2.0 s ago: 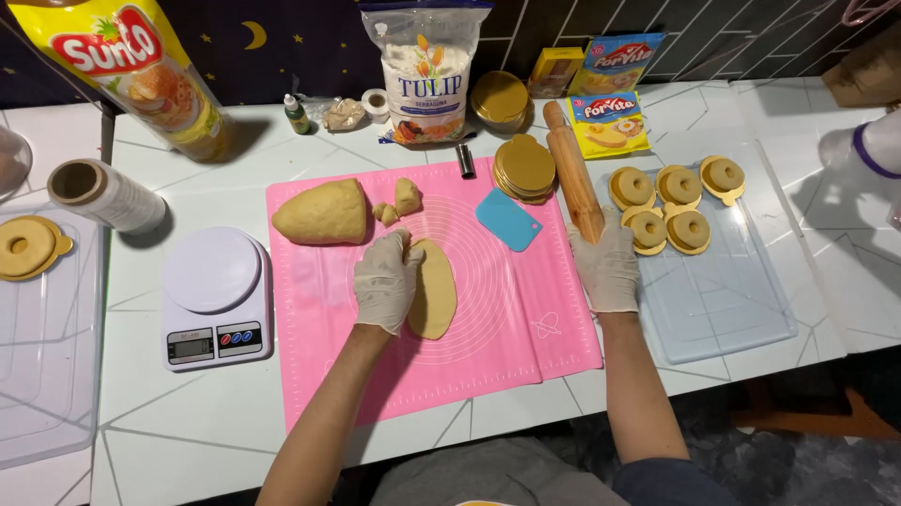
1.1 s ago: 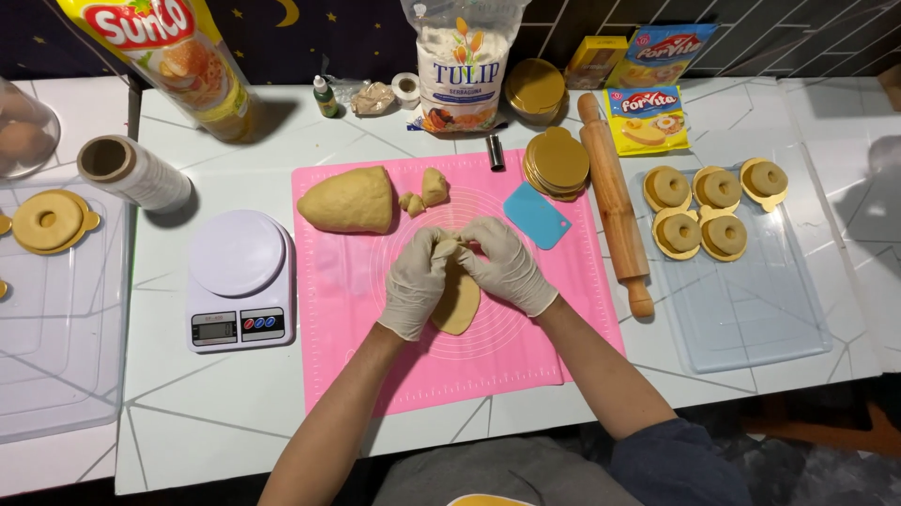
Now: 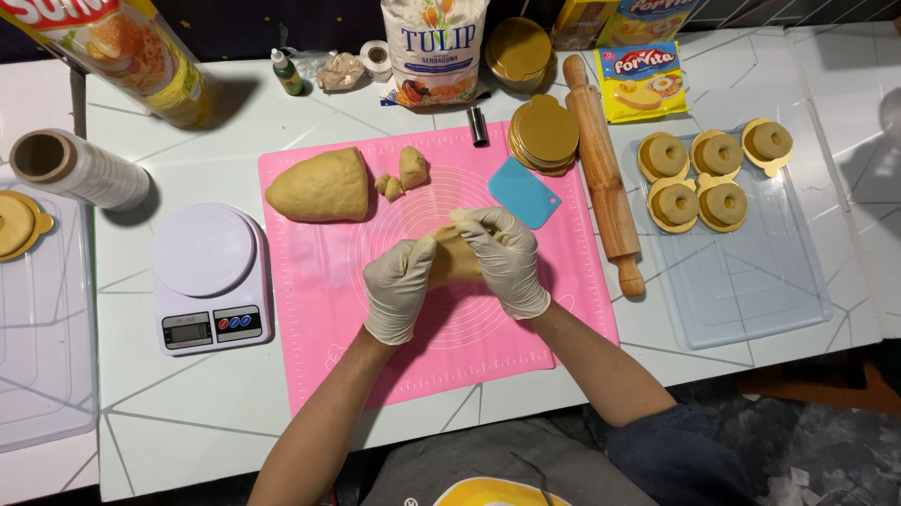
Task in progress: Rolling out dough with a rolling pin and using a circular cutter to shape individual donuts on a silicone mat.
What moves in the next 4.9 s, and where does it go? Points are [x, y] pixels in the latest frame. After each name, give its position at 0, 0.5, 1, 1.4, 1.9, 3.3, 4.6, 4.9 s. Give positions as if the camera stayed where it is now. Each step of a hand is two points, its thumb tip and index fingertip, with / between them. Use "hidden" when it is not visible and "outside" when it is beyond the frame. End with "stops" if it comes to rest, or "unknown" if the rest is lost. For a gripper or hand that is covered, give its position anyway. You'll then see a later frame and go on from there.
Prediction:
small piece of yellow dough: [455, 257] [477, 248] [472, 257] [430, 226] [422, 233] [423, 237] [449, 226] [442, 229]
left hand: [426, 241]/[423, 270] [451, 242]/[454, 256] [468, 268]/[456, 253] [427, 240]/[419, 210] [438, 244]/[427, 228] [421, 238]/[414, 194] [463, 244]/[446, 211] [457, 248]/[430, 197]
right hand: [459, 223]/[463, 219] [471, 214]/[464, 217] [474, 203]/[467, 204] [463, 234]/[439, 208] [425, 250]/[424, 219] [436, 246]/[425, 217] [460, 223]/[448, 206] [459, 232]/[448, 200]

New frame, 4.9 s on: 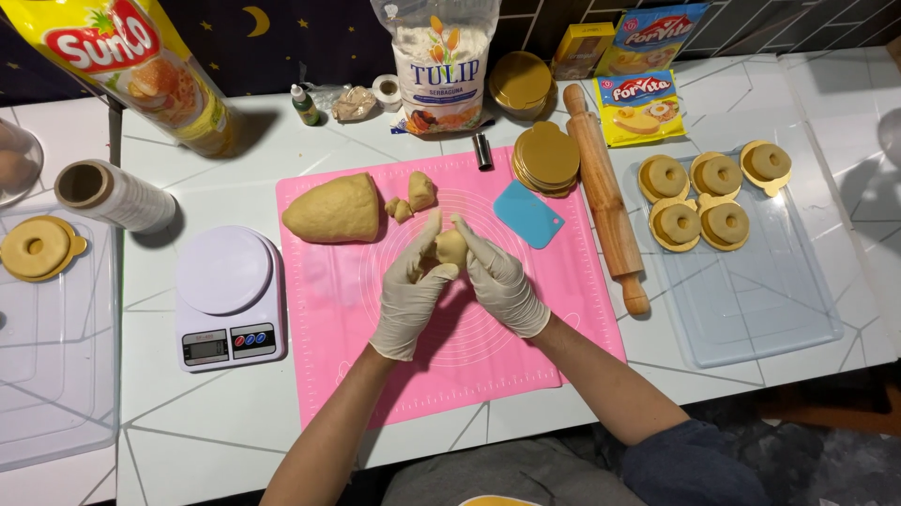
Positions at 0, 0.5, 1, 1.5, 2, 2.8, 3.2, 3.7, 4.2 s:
small piece of yellow dough: [450, 249] [453, 249] [446, 253] [452, 251] [454, 256] [451, 281] [431, 268] [413, 262] [419, 261]
left hand: [465, 267]/[439, 219] [453, 254]/[446, 230] [439, 246]/[438, 242] [447, 257]/[436, 233] [437, 262]/[442, 258] [483, 279]/[470, 233] [457, 269]/[435, 242] [443, 248]/[430, 243] [435, 259]/[424, 245]
right hand: [467, 252]/[456, 221] [449, 269]/[448, 240] [458, 264]/[454, 233] [458, 252]/[453, 244] [434, 277]/[441, 227] [441, 287]/[438, 284] [444, 273]/[441, 264] [442, 271]/[436, 257] [435, 289]/[443, 232]

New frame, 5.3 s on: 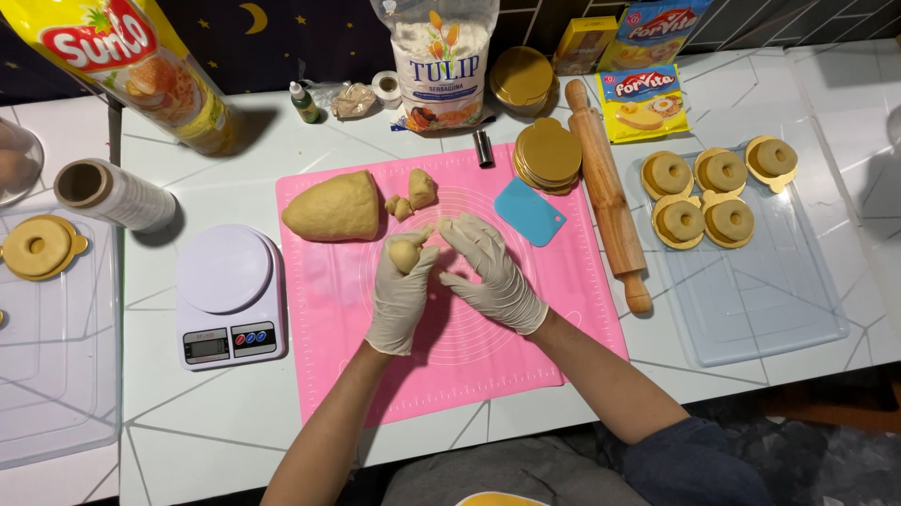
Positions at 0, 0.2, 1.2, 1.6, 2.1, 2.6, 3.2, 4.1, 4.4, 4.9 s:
small piece of yellow dough: [404, 256] [413, 261] [449, 262] [474, 291] [478, 324] [469, 318] [478, 301] [475, 300] [440, 300] [441, 301]
left hand: [443, 246]/[426, 234] [447, 253]/[433, 252] [485, 282]/[427, 216] [465, 271]/[461, 220] [471, 287]/[462, 234] [469, 329]/[448, 250] [460, 302]/[459, 235] [460, 304]/[454, 238] [417, 291]/[410, 215] [419, 276]/[412, 213]
right hand: [440, 275]/[441, 229] [444, 275]/[442, 232] [445, 281]/[448, 247] [474, 284]/[469, 225] [490, 355]/[462, 262] [472, 346]/[447, 245] [498, 283]/[475, 220] [484, 298]/[471, 229] [467, 325]/[448, 249] [466, 330]/[453, 253]

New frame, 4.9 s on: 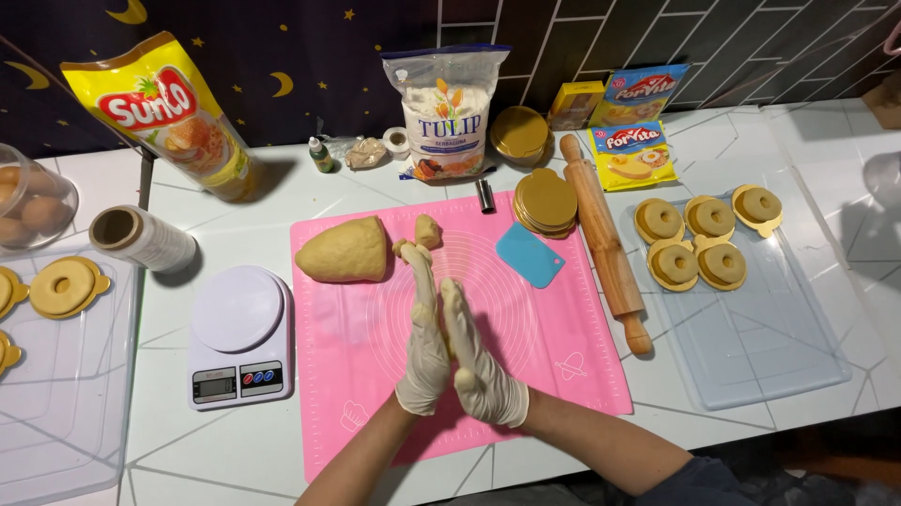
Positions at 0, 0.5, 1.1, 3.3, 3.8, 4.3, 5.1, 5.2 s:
small piece of yellow dough: [446, 337] [455, 305] [412, 281] [464, 305] [457, 310] [456, 302] [466, 302] [463, 297]
left hand: [426, 313]/[419, 254] [441, 249]/[459, 234] [407, 260]/[424, 250] [449, 303]/[443, 253] [448, 303]/[441, 247] [431, 292]/[430, 245] [451, 299]/[450, 253] [443, 300]/[439, 252]
right hand: [470, 366]/[457, 291] [488, 319]/[444, 235] [548, 251]/[495, 219] [479, 297]/[466, 236] [469, 306]/[457, 245] [459, 309]/[456, 249] [459, 321]/[449, 265] [466, 300]/[463, 248]

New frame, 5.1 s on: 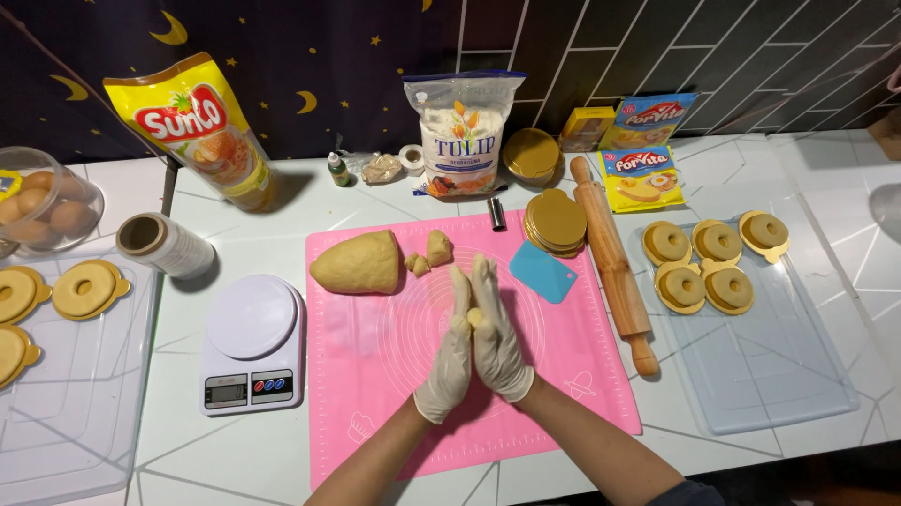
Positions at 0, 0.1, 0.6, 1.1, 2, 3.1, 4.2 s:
small piece of yellow dough: [476, 318] [473, 313] [472, 321] [470, 323] [478, 323] [459, 320] [439, 334]
left hand: [462, 315]/[461, 269] [453, 315]/[450, 268] [457, 326]/[447, 276] [452, 331]/[443, 274] [465, 322]/[462, 275] [441, 305]/[441, 257] [424, 301]/[414, 253]
right hand: [469, 336]/[460, 281] [476, 316]/[474, 265] [480, 320]/[472, 269] [479, 323]/[464, 268] [489, 314]/[475, 266] [481, 316]/[459, 269] [447, 366]/[439, 297]

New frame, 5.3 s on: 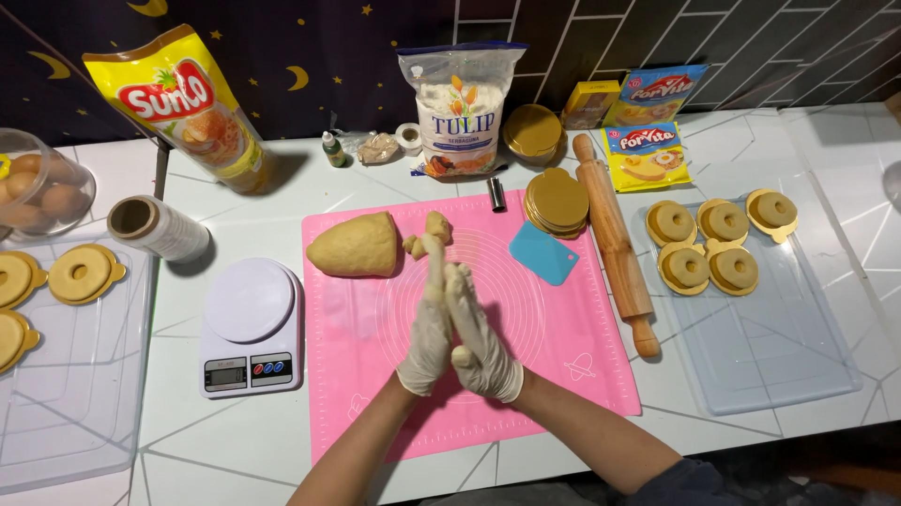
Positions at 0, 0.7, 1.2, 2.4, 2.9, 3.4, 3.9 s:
small piece of yellow dough: [452, 323] [469, 308] [445, 277] [462, 273] [460, 280] [448, 280] [453, 275]
left hand: [437, 284]/[427, 236] [457, 286]/[466, 250] [434, 263]/[440, 262] [475, 299]/[452, 255] [484, 300]/[445, 245] [474, 290]/[441, 249] [467, 284]/[438, 252]
right hand: [460, 350]/[449, 277] [479, 292]/[469, 243] [455, 288]/[448, 251] [447, 291]/[468, 247] [448, 293]/[464, 258] [450, 281]/[456, 254] [459, 283]/[467, 251]

